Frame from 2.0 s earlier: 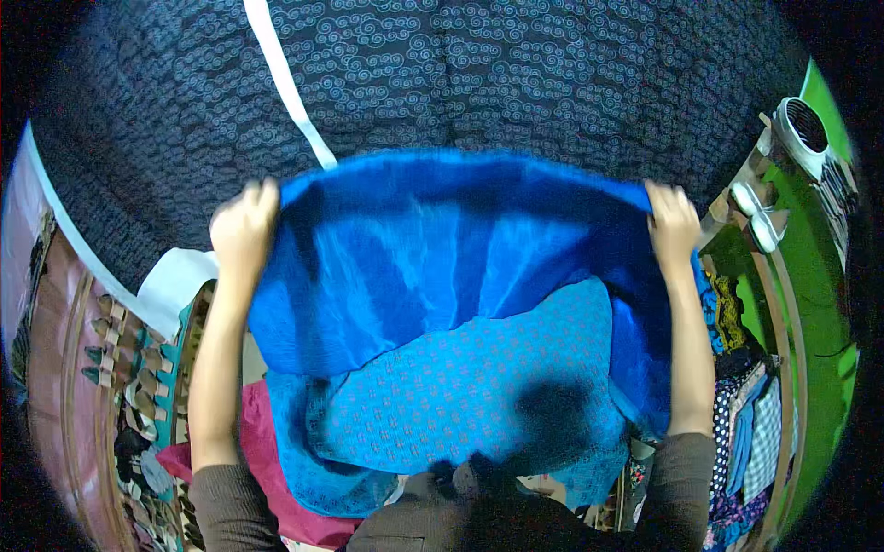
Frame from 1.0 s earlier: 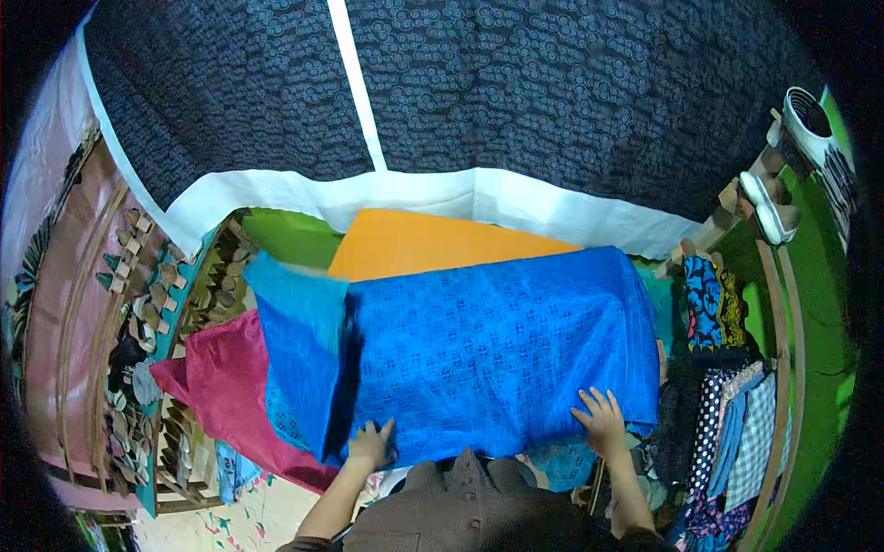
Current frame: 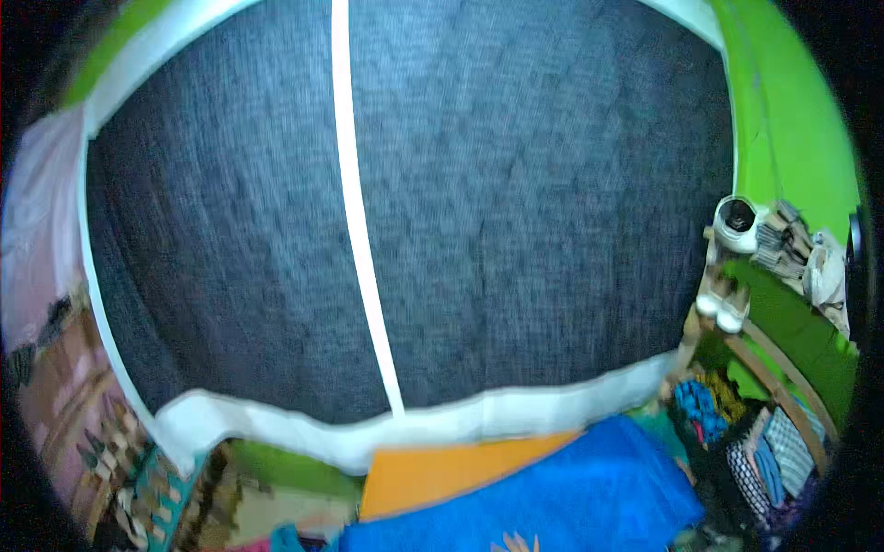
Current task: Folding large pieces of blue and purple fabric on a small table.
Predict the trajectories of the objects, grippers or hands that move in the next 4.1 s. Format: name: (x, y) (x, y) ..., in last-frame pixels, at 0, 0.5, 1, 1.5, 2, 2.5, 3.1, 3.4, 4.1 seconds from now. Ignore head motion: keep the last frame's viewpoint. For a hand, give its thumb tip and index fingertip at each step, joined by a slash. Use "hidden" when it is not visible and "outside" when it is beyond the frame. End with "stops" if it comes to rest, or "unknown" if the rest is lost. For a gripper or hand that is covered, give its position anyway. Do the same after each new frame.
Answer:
large blue patterned fabric: (532, 504) (532, 504) (532, 504) (532, 504) (532, 504) (558, 501) (532, 501) stops
left hand: outside outside (453, 536)/(444, 517) (486, 530)/(475, 513) (502, 532)/(491, 515) (458, 506)/(442, 490) (429, 457)/(415, 462) (417, 442)/(404, 433) (510, 545)/(507, 523)

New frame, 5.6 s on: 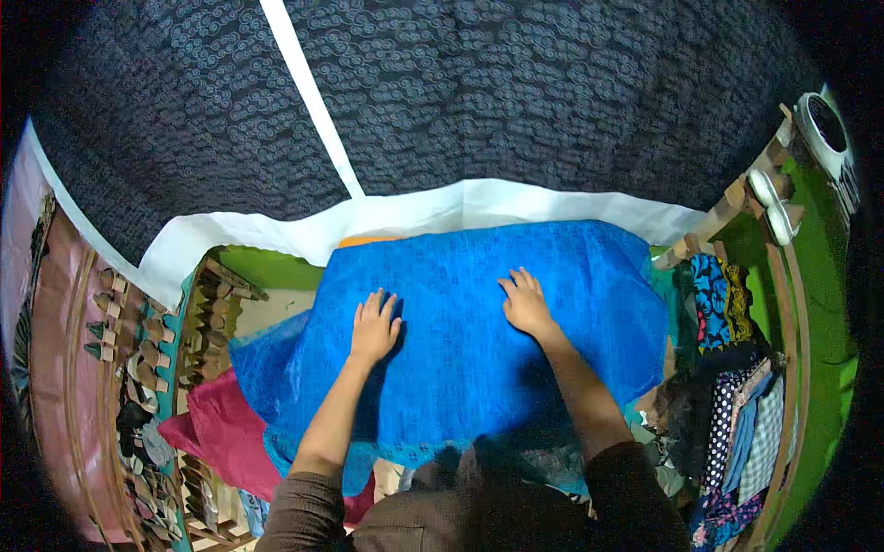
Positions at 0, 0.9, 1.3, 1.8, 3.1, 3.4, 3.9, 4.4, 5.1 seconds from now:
large blue patterned fabric: (456, 331) (429, 333) (442, 341) (448, 380) (429, 275) (441, 280) (478, 356) (476, 378) (446, 396)
left hand: (399, 321)/(392, 295) (365, 280)/(363, 268) (360, 339)/(371, 324) (338, 362)/(354, 351) (273, 136)/(264, 132) (261, 207)/(255, 188) (366, 445)/(366, 441) (437, 480)/(430, 474) (350, 485)/(314, 466)
right hand: (509, 301)/(503, 278) (490, 267)/(487, 250) (526, 266)/(528, 250) (553, 373)/(548, 359) (637, 165)/(616, 130) (656, 210)/(639, 172) (637, 366)/(622, 345) (567, 403)/(554, 387) (564, 417)/(562, 389)

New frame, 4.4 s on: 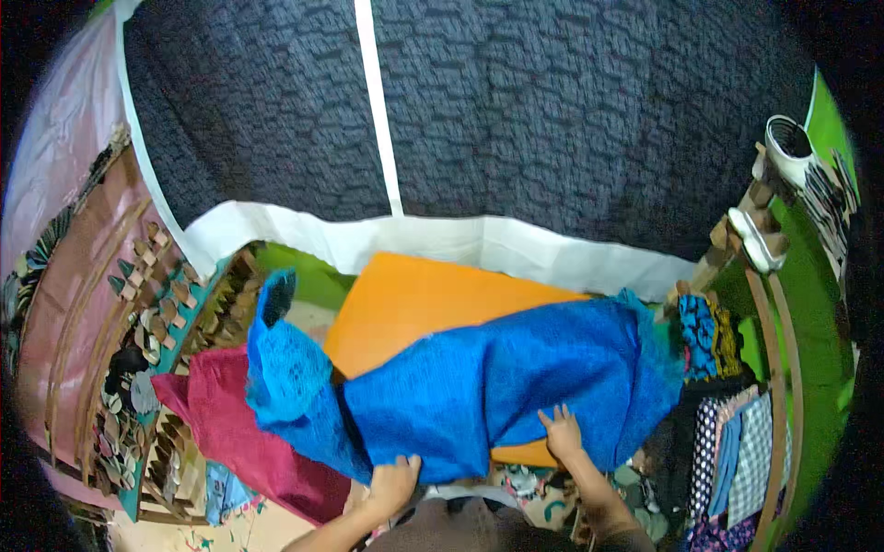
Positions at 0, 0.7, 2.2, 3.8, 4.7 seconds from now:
large blue patterned fabric: (470, 386) (440, 394) (341, 354) (403, 350) (382, 347)
left hand: (414, 472)/(408, 463) (332, 443)/(304, 412) (206, 271)/(177, 259) (338, 302)/(344, 292) (321, 295)/(343, 280)
right hand: (553, 428)/(542, 410) (549, 444)/(550, 418) (406, 329)/(391, 307) (404, 287)/(414, 266) (391, 313)/(396, 307)

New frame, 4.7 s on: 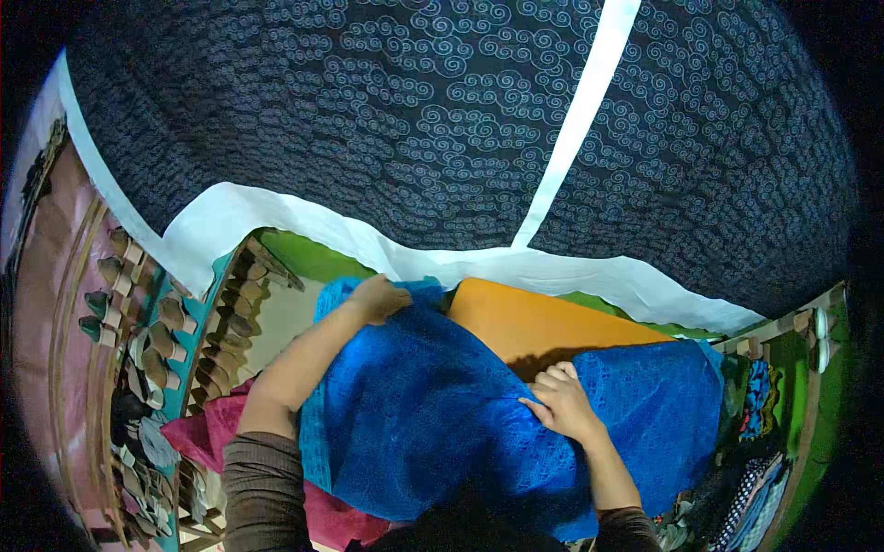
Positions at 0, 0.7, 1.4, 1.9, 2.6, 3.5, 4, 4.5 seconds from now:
large blue patterned fabric: (490, 421) (517, 432) (576, 417) (584, 423) (576, 439) (561, 449) (531, 518) outside
left hand: (382, 331)/(409, 306) (482, 384)/(499, 342) (554, 359)/(551, 317) (537, 363)/(555, 334) (537, 349)/(551, 319) (524, 400)/(543, 367) (545, 539)/(551, 518) outside
right hand: (525, 404)/(531, 397) (497, 372)/(502, 356) (587, 427)/(600, 405) (587, 440)/(599, 421) (570, 509)/(567, 497) (545, 519)/(542, 501) (553, 549)/(547, 532) outside

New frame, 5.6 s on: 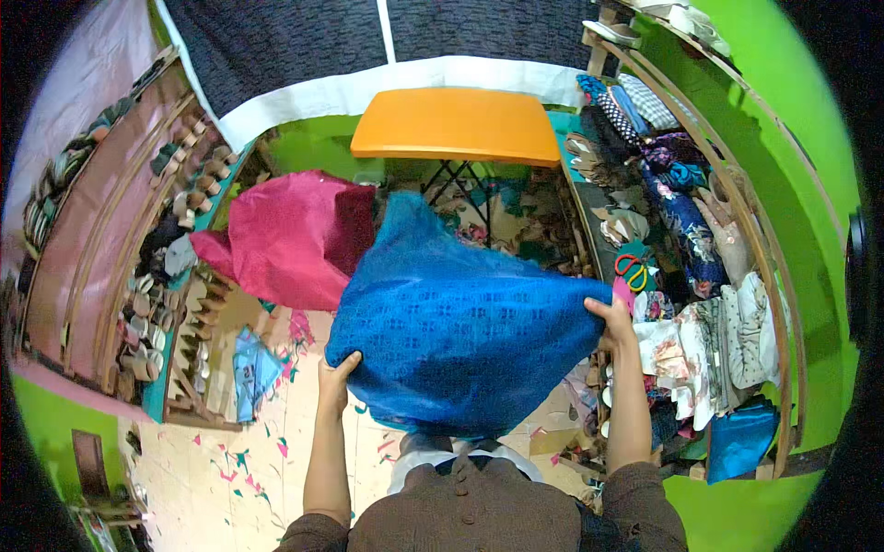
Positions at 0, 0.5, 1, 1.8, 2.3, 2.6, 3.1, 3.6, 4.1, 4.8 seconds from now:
large blue patterned fabric: (456, 331) (467, 382) (462, 298) (461, 110) (461, 95) (462, 123) (454, 132) (454, 132) (449, 143) (451, 134)
left hand: (359, 354)/(350, 336) (367, 354)/(360, 350) (372, 252)/(368, 252) (394, 81)/(392, 83) (406, 64)/(404, 66) (408, 90)/(399, 94) (449, 112)/(442, 102) (419, 117)/(399, 106) (396, 139)/(386, 144) (431, 149)/(429, 134)
right hand: (586, 305)/(585, 290) (593, 330)/(590, 320) (597, 246)/(613, 234) (555, 80)/(582, 74) (522, 64)/(537, 56) (508, 86)/(514, 85) (453, 108)/(453, 100) (453, 109)/(453, 100) (432, 143)/(432, 132) (442, 150)/(446, 138)

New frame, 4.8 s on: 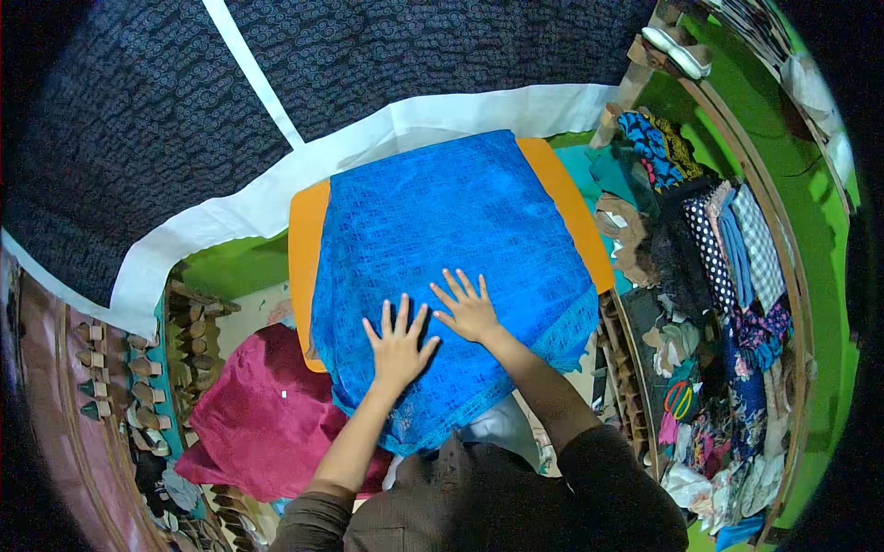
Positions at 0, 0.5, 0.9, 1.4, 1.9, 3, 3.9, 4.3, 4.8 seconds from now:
large blue patterned fabric: (442, 276) (446, 273) (472, 274) (488, 286) (477, 281) (455, 289) (447, 273) (442, 272) (437, 277)
left hand: (427, 335)/(414, 303) (514, 302)/(529, 278) (573, 296)/(577, 292) (566, 280)/(572, 276) (566, 257)/(575, 248) (493, 342)/(488, 312) (379, 300)/(325, 306) (373, 303)/(351, 294) (347, 311)/(339, 303)
right hand: (439, 313)/(436, 284) (587, 302)/(571, 283) (591, 316)/(588, 311) (592, 363)/(589, 350) (587, 341)/(594, 323) (569, 315)/(578, 293) (550, 236)/(554, 231) (547, 242)/(546, 242) (548, 233)/(545, 228)

